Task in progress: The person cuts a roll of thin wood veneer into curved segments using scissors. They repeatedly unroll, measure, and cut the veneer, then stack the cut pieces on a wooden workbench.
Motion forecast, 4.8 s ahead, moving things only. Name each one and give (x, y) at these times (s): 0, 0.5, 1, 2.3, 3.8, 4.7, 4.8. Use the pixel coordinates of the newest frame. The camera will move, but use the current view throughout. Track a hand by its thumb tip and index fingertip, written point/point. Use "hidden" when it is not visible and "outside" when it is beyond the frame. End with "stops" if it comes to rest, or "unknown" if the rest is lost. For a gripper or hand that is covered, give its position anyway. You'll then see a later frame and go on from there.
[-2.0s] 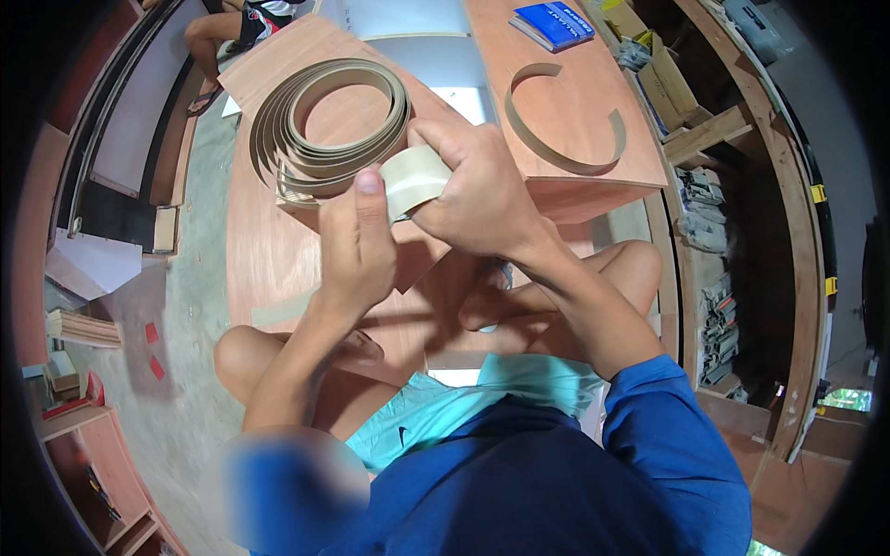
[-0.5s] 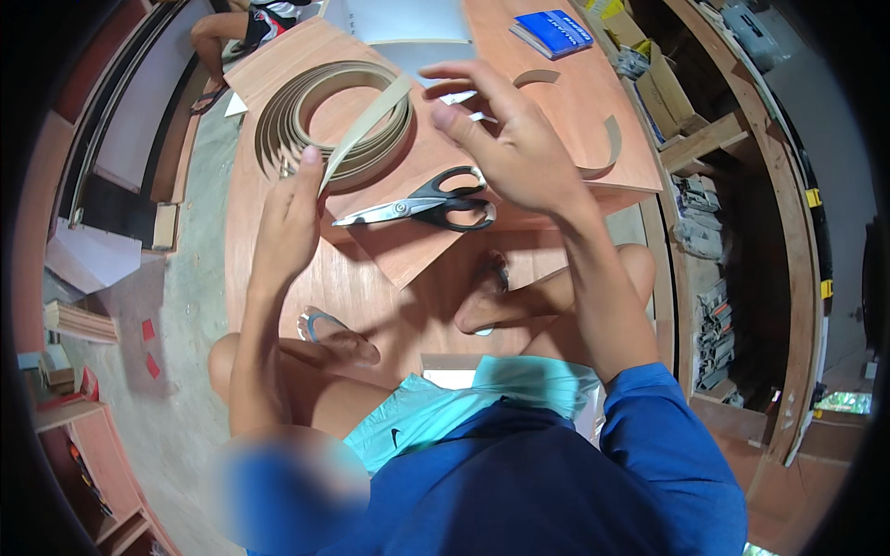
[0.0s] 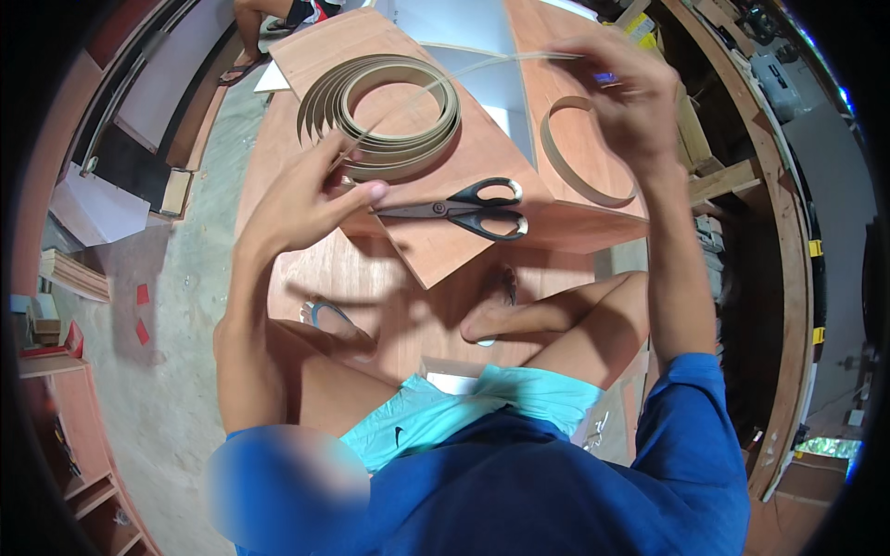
long veneer strip: (452, 75) (468, 133) (542, 84) (656, 110) (640, 133) (730, 153) (751, 134)
left hand: (357, 172)/(347, 166) (304, 171)/(311, 158) (358, 217)/(362, 212) (344, 146)/(329, 118) (299, 159)/(297, 162) (403, 140)/(387, 94) (434, 159)/(419, 103)
right hand: (560, 68)/(554, 49) (603, 102)/(604, 85) (590, 96)/(595, 97) (655, 148)/(655, 156) (627, 200)/(644, 194) (705, 179)/(725, 178) (713, 178)/(734, 179)

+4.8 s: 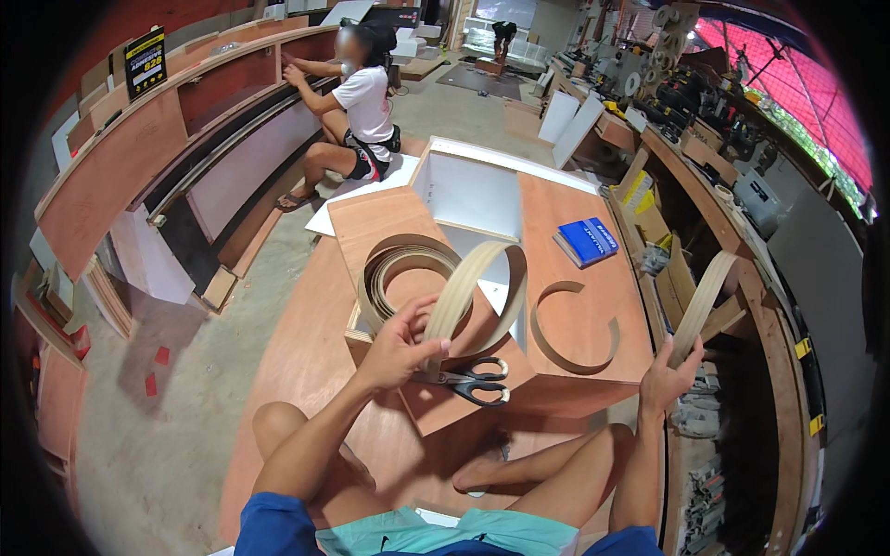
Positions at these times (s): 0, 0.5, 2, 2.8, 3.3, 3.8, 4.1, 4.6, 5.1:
coiled roll of wood veneer: (420, 285) (435, 287) (448, 304) (424, 300) (427, 303) (423, 295) (428, 291) (440, 299) (419, 299)
long veneer strip: (709, 289) (590, 247) (677, 284) (772, 380) (691, 301) (502, 261) (501, 269) (439, 299) (363, 341)
left hand: (446, 343)/(442, 298) (464, 367)/(479, 317) (400, 318)/(410, 298) (351, 248)/(362, 261) (358, 268)/(337, 257) (506, 334)/(518, 318) (500, 331)/(500, 325) (381, 240)/(427, 237) (306, 238)/(346, 220)
right hand: (674, 340)/(695, 335) (586, 336)/(608, 327) (661, 378)/(664, 370) (710, 430)/(716, 417) (629, 373)/(658, 341) (474, 355)/(492, 318) (488, 340)/(504, 319) (427, 396)/(451, 375) (412, 475)/(429, 456)

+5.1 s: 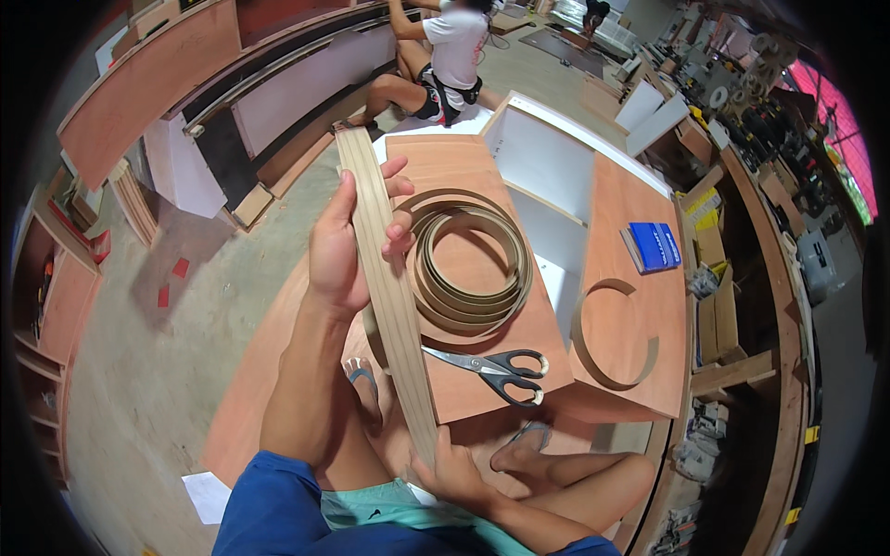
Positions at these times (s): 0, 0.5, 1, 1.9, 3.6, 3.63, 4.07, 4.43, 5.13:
coiled roll of wood veneer: (466, 264) (467, 264) (450, 270) (510, 277) (508, 291) (508, 291) (509, 292) (512, 293) (497, 286)
long veneer strip: (394, 306) (405, 317) (340, 356) (405, 362) (390, 364) (390, 364) (387, 357) (402, 372) (350, 362)
left hand: (346, 172)/(401, 158) (378, 200)/(425, 208) (511, 347)/(513, 401) (518, 354)/(523, 340) (479, 393)/(497, 373) (477, 397)/(497, 375) (473, 398)/(504, 371) (481, 394)/(511, 362) (452, 400)/(490, 367)
right hand: (412, 456)/(435, 439) (408, 468)/(426, 446) (530, 381)/(545, 318) (541, 335)/(543, 313) (547, 367)/(542, 355) (547, 369)/(542, 357) (542, 376)/(546, 358) (534, 375)/(542, 356) (516, 372)/(524, 348)

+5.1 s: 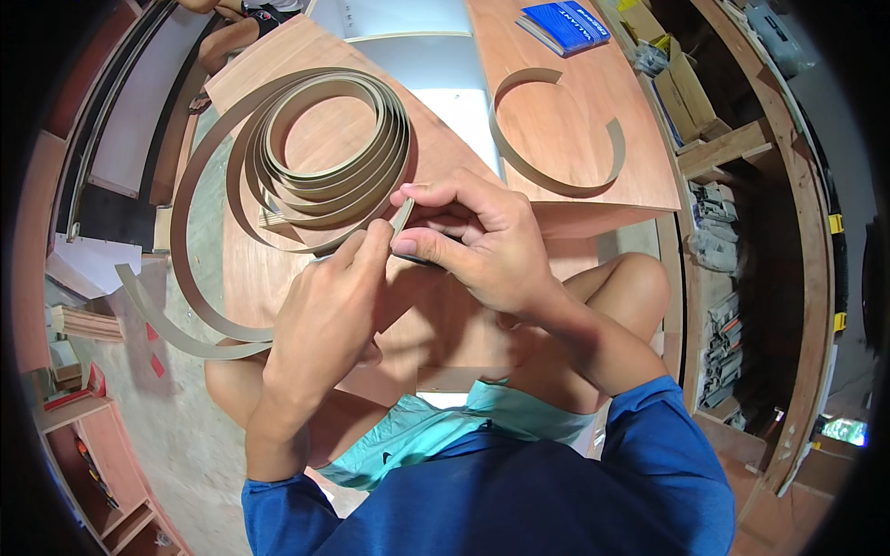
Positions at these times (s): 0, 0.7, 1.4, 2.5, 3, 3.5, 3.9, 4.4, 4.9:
coiled roll of wood veneer: (327, 149) (322, 152) (296, 167) (312, 162) (325, 142) (315, 141) (307, 141) (302, 134) (297, 142)
long veneer strip: (209, 350) (218, 351) (223, 340) (252, 321) (269, 228) (268, 247) (273, 248) (321, 245) (293, 248)
left hand: (366, 309)/(376, 250) (400, 279)/(381, 248) (367, 339)/(383, 306) (100, 239)/(107, 251) (109, 199)/(110, 198) (106, 173)/(102, 172) (105, 136)/(107, 130) (149, 69)/(157, 57) (133, 69)/(139, 62)
right hand: (409, 240)/(405, 204) (413, 233)/(410, 204) (445, 287)/(417, 289) (471, 319)/(469, 316) (506, 266)/(514, 255) (513, 301)/(519, 288) (523, 361)/(533, 354) (516, 402)/(529, 390) (485, 386)/(496, 375)

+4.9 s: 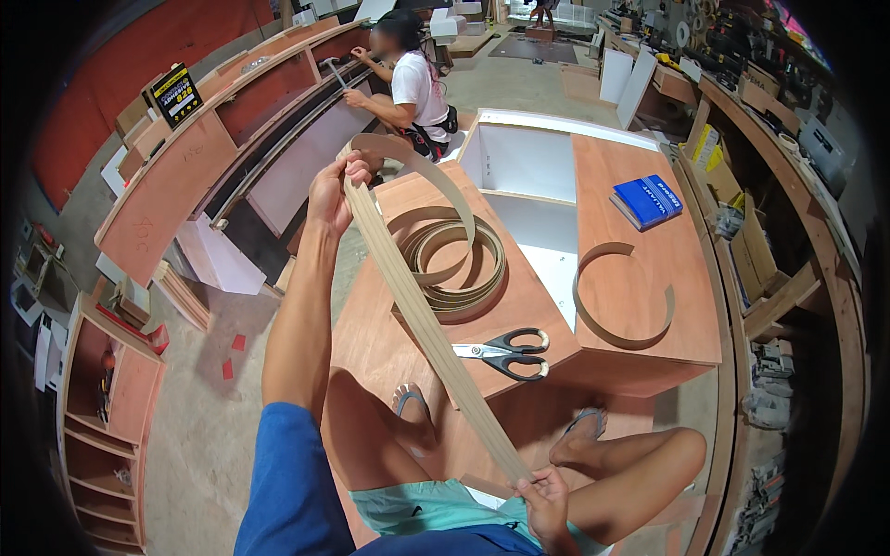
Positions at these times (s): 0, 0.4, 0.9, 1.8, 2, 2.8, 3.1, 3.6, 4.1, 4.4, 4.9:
black-handled scissors: (492, 352) (492, 352) (492, 352) (500, 352) (494, 352) (508, 340) (514, 348) (492, 354) (485, 344) (452, 336) (459, 338)
long veneer strip: (424, 327) (431, 325) (381, 323) (382, 325) (358, 357) (360, 366) (361, 375) (363, 379) (351, 375) (360, 387) (355, 389)
left hand: (346, 155)/(352, 154) (352, 157)/(365, 148) (369, 145)/(379, 141) (396, 279)/(407, 288) (389, 290)/(406, 292) (380, 287)/(398, 292) (392, 294)/(410, 301) (394, 304)/(412, 315) (382, 302)/(401, 311) (391, 312)/(412, 322) (395, 312)/(414, 326)
right hand: (518, 482)/(531, 477) (518, 476)/(530, 474) (471, 458)/(472, 453) (542, 373)/(537, 349) (537, 364)/(526, 343) (520, 373)/(540, 344) (513, 391)/(541, 362) (495, 396)/(516, 384) (494, 389)/(533, 380) (463, 373)/(514, 369) (469, 382)/(520, 367)

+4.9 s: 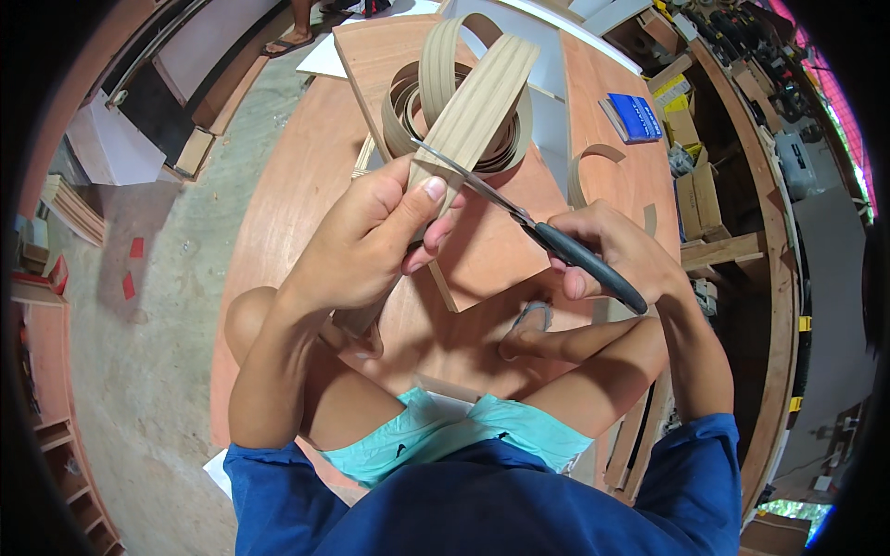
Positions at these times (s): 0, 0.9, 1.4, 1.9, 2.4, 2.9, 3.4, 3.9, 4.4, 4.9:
black-handled scissors: (534, 228) (541, 226) (548, 232) (550, 230) (517, 239) (499, 229) (512, 228) stops
long veneer strip: (362, 313) (361, 321) (363, 328) (365, 327) (384, 276) (403, 264) (476, 237) (421, 261) (392, 250) (325, 254)
long veneer strip: hidden hidden hidden hidden (461, 279) (487, 275) (538, 217) (765, 178) (638, 174) (645, 196)
left hand: (445, 179)/(461, 203) (451, 180)/(465, 211) (454, 190)/(465, 219) (454, 188)/(469, 215) (404, 198)/(417, 216) (423, 157)/(427, 162) (494, 176)/(484, 153) (452, 146)/(459, 150) (424, 132)/(432, 132) (311, 117)/(319, 122)
right hand: (552, 294)/(579, 271) (548, 288)/(591, 269) (555, 296)/(603, 270) (557, 298)/(602, 270) (535, 293)/(575, 278) (536, 244)/(535, 218) (484, 285)/(488, 262) (757, 204)/(757, 170) (627, 179)/(616, 164) (520, 177)/(516, 153)

